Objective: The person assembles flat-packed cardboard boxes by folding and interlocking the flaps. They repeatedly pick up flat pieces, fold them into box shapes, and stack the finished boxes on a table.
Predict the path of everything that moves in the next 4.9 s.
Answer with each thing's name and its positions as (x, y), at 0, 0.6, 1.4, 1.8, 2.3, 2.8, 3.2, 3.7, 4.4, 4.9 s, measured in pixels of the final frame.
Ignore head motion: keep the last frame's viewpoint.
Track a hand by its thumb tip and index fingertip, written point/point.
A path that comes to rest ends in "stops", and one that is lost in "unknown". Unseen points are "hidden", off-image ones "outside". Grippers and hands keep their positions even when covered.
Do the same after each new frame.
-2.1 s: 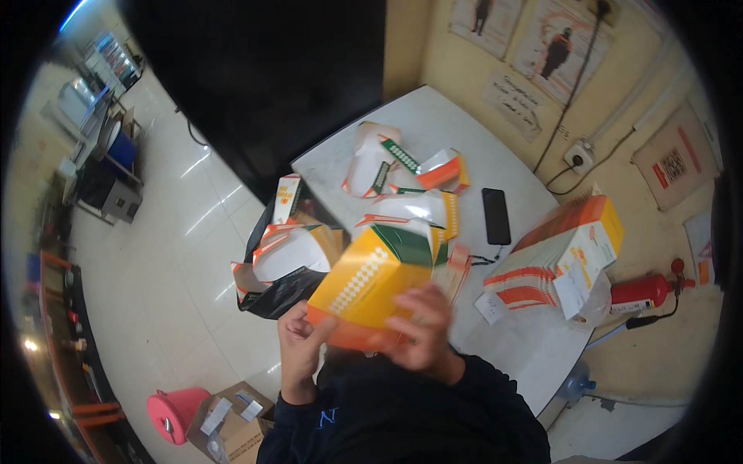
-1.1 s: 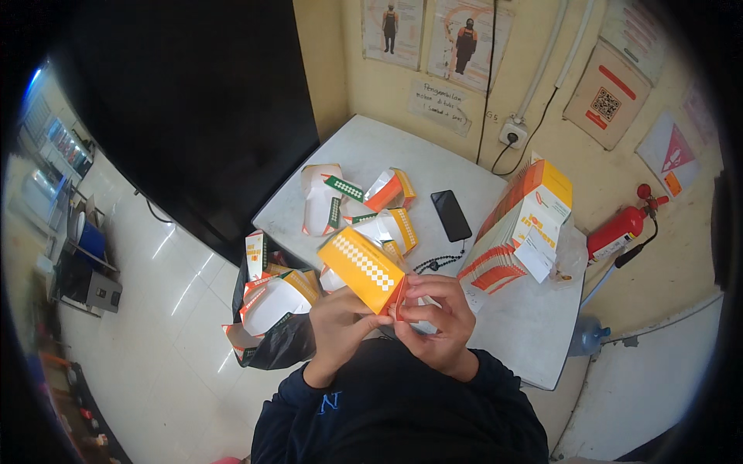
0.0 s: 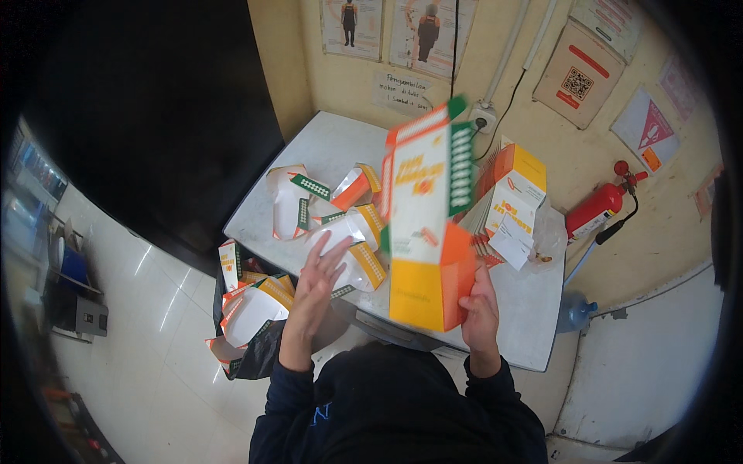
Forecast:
yellow, orange and white food box: (427, 226) (409, 298) (371, 281) (354, 262) (323, 346) (307, 330) (325, 310) (322, 286) (314, 312) (313, 311)
left hand: (335, 275)/(331, 233) (368, 302)/(382, 299) (345, 324)/(353, 315) (354, 310)/(354, 292) (355, 318)/(337, 304) (357, 318)/(336, 307) (386, 328)/(373, 309) (331, 342)/(323, 318) (357, 328)/(355, 319) (359, 333)/(352, 325)
right hand: (461, 288)/(456, 269) (442, 336)/(445, 336) (420, 341)/(418, 318) (410, 303)/(425, 287) (394, 315)/(397, 309) (367, 328)/(361, 311) (362, 356)/(358, 342) (373, 340)/(372, 333) (366, 324)/(376, 324) (364, 328)/(375, 329)

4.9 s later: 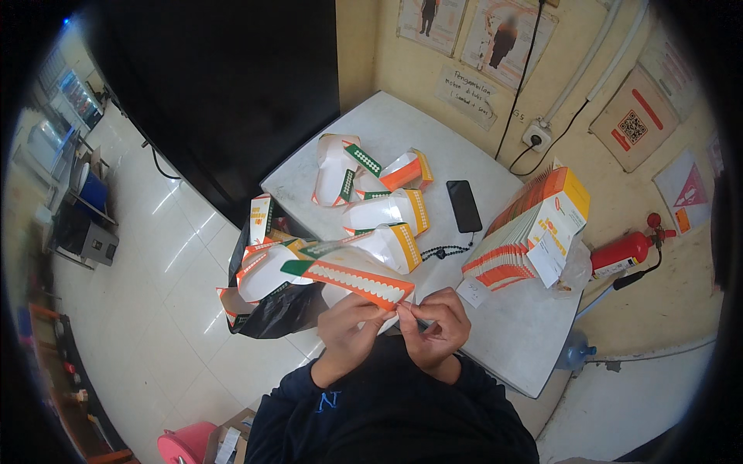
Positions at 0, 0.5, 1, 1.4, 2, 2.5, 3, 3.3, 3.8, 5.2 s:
yellow, orange and white food box: (351, 278) (350, 278) (394, 278) (380, 283) (401, 300) (467, 282) (517, 291) (576, 267) (565, 196) (560, 252)
stack of nested food boxes: (528, 231) (528, 231) (528, 231) (528, 231) (528, 231) (528, 231) (528, 231) (528, 231) (526, 234) (508, 252)
left hand: (390, 311)/(387, 302) (393, 311)/(391, 300) (386, 313)/(387, 304) (346, 289)/(349, 276) (364, 297)/(364, 299) (464, 322)/(457, 323) (526, 361)/(506, 333) (570, 307)/(566, 268) (583, 171)/(570, 170) (573, 226)/(558, 223)
right hand: (397, 307)/(409, 310) (395, 307)/(408, 303) (398, 312)/(421, 275) (366, 343)/(362, 321) (399, 321)/(404, 318) (466, 329)/(473, 320) (492, 342)/(490, 315) (570, 314)/(560, 296) (581, 187)/(573, 181) (583, 300)/(599, 287)

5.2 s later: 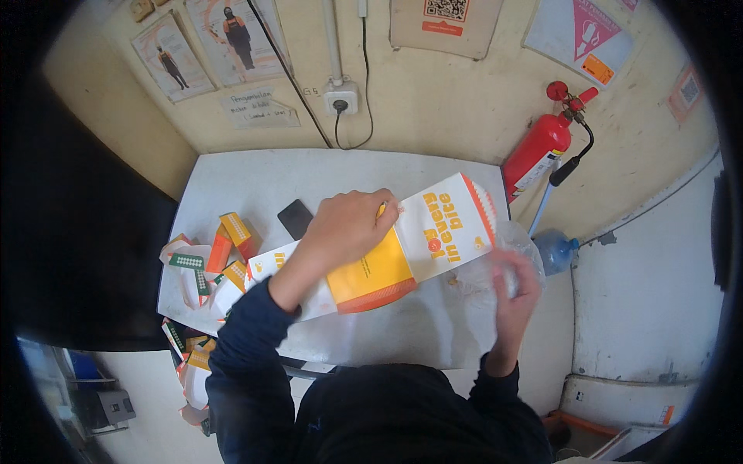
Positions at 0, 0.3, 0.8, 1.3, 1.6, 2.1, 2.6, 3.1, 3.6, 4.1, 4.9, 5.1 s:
yellow, orange and white food box: (401, 246) (390, 241) (397, 242) (389, 263) (394, 251) (396, 251) (396, 251) (396, 251) hidden hidden hidden hidden
yellow, orange and white food box: (236, 336) (236, 336) (236, 336) (236, 336) (236, 336) (236, 336) (252, 388) (274, 371) (328, 267) (294, 279) (277, 296) (277, 296)
yellow, orange and white food box: (230, 287) (230, 287) (230, 287) (230, 287) (230, 287) (230, 287) (230, 287) (230, 287) (230, 287) (230, 287) (312, 383) (347, 396)
stack of nested food boxes: (354, 267) (348, 264) (356, 260) (358, 268) (360, 260) (385, 255) stops
clear plastic bag: (499, 264) (491, 254) (436, 181) stops
left hand: (396, 208)/(386, 207) (385, 192)/(376, 199) (393, 203)/(386, 206) (396, 223)/(383, 200) (414, 286)/(403, 240) (274, 361)/(254, 361) (241, 398)/(247, 359) (268, 377)/(265, 329) (341, 290)/(315, 263) (343, 348)/(285, 324) (239, 423)/(252, 416) (258, 398)/(275, 396)
right hand: (480, 277)/(497, 246) (457, 281)/(480, 260) (504, 191)/(507, 153) (414, 306)/(419, 212) (416, 306)/(419, 217) (321, 389)/(295, 373) (281, 398)/(277, 386) (318, 386)/(318, 373) (399, 231)/(405, 196) (358, 269)/(335, 253) (346, 440)/(363, 325) (379, 405)/(425, 291)

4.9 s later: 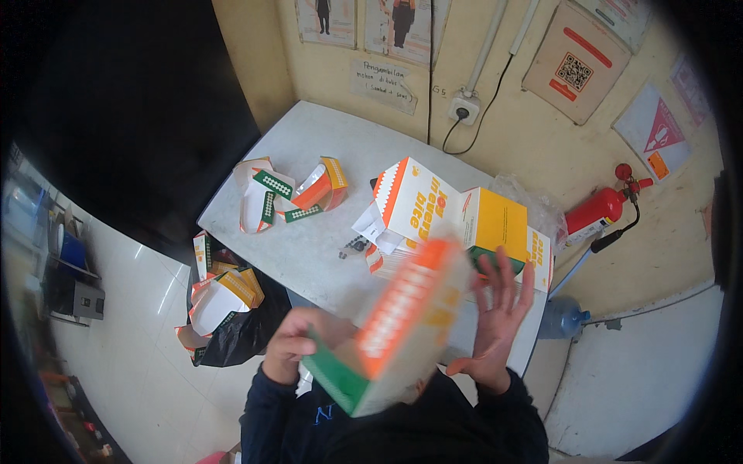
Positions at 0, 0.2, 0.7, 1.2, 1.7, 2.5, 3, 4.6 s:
yellow, orange and white food box: (389, 331) (452, 336) (509, 232) (506, 233) (505, 232) (501, 229) (501, 229) hidden
yellow, orange and white food box: (305, 186) (305, 186) (305, 186) (305, 186) (305, 186) (305, 186) (310, 180) (461, 224)
left hand: (309, 349)/(321, 346) (389, 311)/(389, 319) (489, 199)/(469, 181) (495, 203)/(465, 187) (381, 254)/(361, 196) (327, 236)/(298, 218) (319, 194)/(313, 181) (447, 204)/(450, 175)
right hand: (440, 381)/(495, 269) (488, 344)/(523, 268) (537, 253)/(561, 232) (539, 269)/(583, 234) (477, 262)/(490, 198) (525, 239)/(536, 189) (524, 247)/(550, 196) (529, 200)/(520, 211)

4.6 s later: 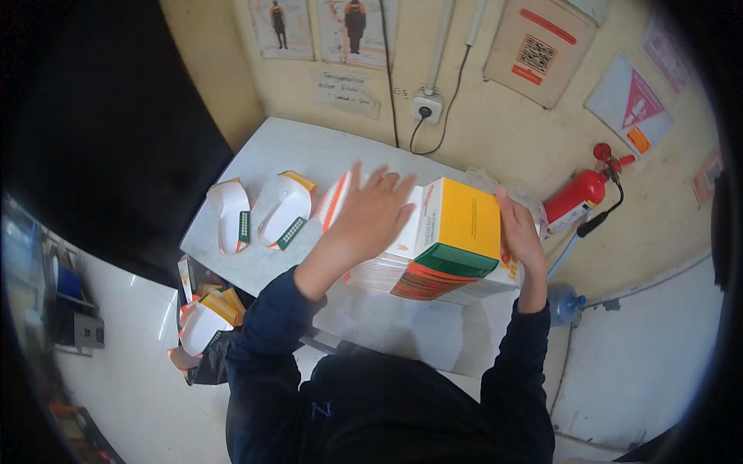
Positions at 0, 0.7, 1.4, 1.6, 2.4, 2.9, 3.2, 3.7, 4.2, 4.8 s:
yellow, orange and white food box: (286, 210) (286, 210) (252, 207) (250, 239) (514, 221) (485, 233) (457, 232) (464, 228) (468, 227) (439, 232)
left hand: (403, 209)/(405, 179) (337, 202)/(328, 178) (256, 255)/(250, 223) (242, 313)/(202, 264) (468, 219)/(423, 149) (437, 234)/(439, 186) (412, 228)/(406, 192) (399, 223)/(391, 201) (399, 224)/(388, 197) (224, 341)/(226, 332)
right hand: (493, 194)/(488, 206) (501, 233)/(508, 191) (378, 292)/(371, 219) (292, 270)/(262, 232) (527, 246)/(539, 228) (579, 240)/(625, 237) (485, 228)/(484, 206) (499, 214)/(498, 212) (501, 225)/(505, 207) (253, 324)/(235, 321)

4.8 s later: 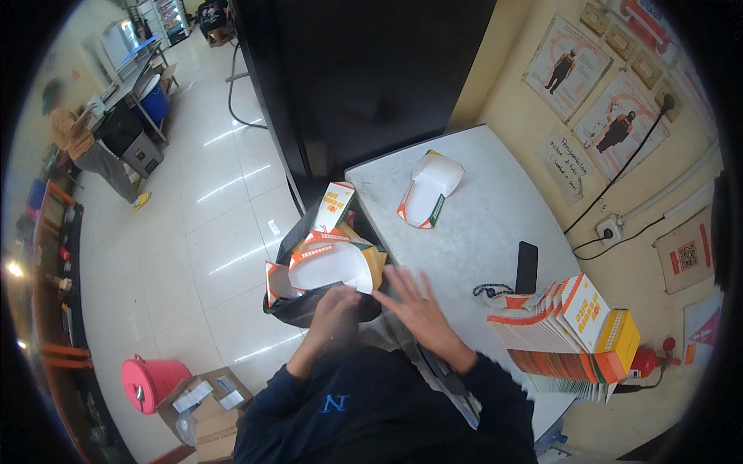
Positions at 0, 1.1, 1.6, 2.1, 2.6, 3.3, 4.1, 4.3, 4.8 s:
yellow, orange and white food box: (430, 189) (430, 189) (430, 189) (430, 189) (442, 235) (563, 336) (610, 345) (616, 355) (627, 351)
yellow, orange and white food box: (336, 263) (621, 319) (594, 325) (595, 325) (597, 327) (597, 327) hidden hidden hidden
left hand: (351, 299)/(357, 291) (599, 331)/(602, 307) (570, 318)/(578, 280) (439, 251)/(445, 225) (424, 254)/(431, 249) (510, 336)/(499, 221) (615, 323)/(609, 292) (613, 326)/(613, 296) (378, 299)/(374, 279)
right hand: (404, 308)/(389, 293) (654, 349)/(656, 336) (632, 342)/(624, 336) (627, 346)/(631, 330) (480, 309)/(494, 276) (522, 363)/(528, 331) (599, 356)/(610, 352) (623, 384)/(628, 409) (395, 322)/(385, 311)

